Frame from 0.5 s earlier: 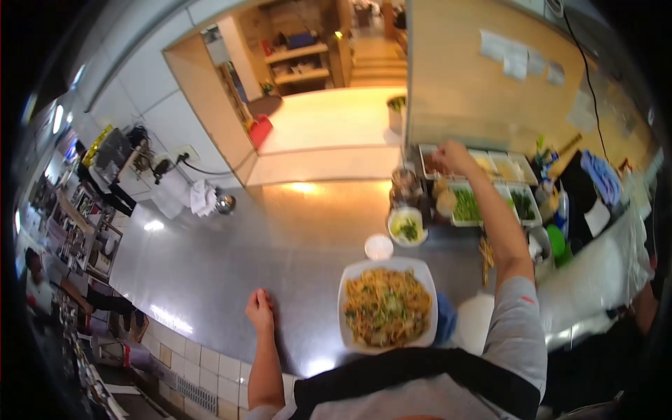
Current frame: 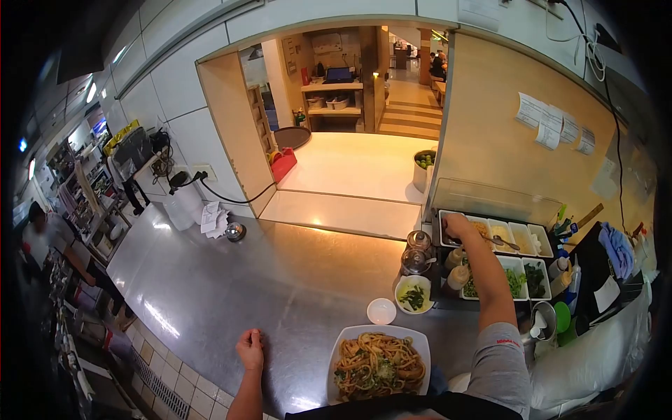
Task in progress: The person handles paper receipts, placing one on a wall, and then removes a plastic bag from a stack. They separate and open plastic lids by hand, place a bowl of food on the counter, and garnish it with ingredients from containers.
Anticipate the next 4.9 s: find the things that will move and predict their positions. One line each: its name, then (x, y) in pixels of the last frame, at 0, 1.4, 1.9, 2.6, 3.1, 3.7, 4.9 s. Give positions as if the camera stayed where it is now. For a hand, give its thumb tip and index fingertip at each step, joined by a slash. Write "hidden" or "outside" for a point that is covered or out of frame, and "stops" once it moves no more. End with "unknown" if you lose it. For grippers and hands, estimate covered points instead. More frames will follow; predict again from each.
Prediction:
pinch of brown fried garnish: hidden (373, 351) (363, 366) (379, 371) stops
left hand: (255, 330)/(260, 333) (257, 332)/(262, 336) (259, 334)/(264, 337) (296, 367)/(282, 355) (300, 367)/(288, 354) (302, 366)/(288, 353) (292, 368)/(281, 357)
right hand: (447, 232)/(445, 224) (397, 381)/(395, 372) (396, 399)/(386, 393) (545, 190)/(542, 179) (577, 162)/(577, 145) (577, 163)/(576, 144) (532, 396)/(527, 392)

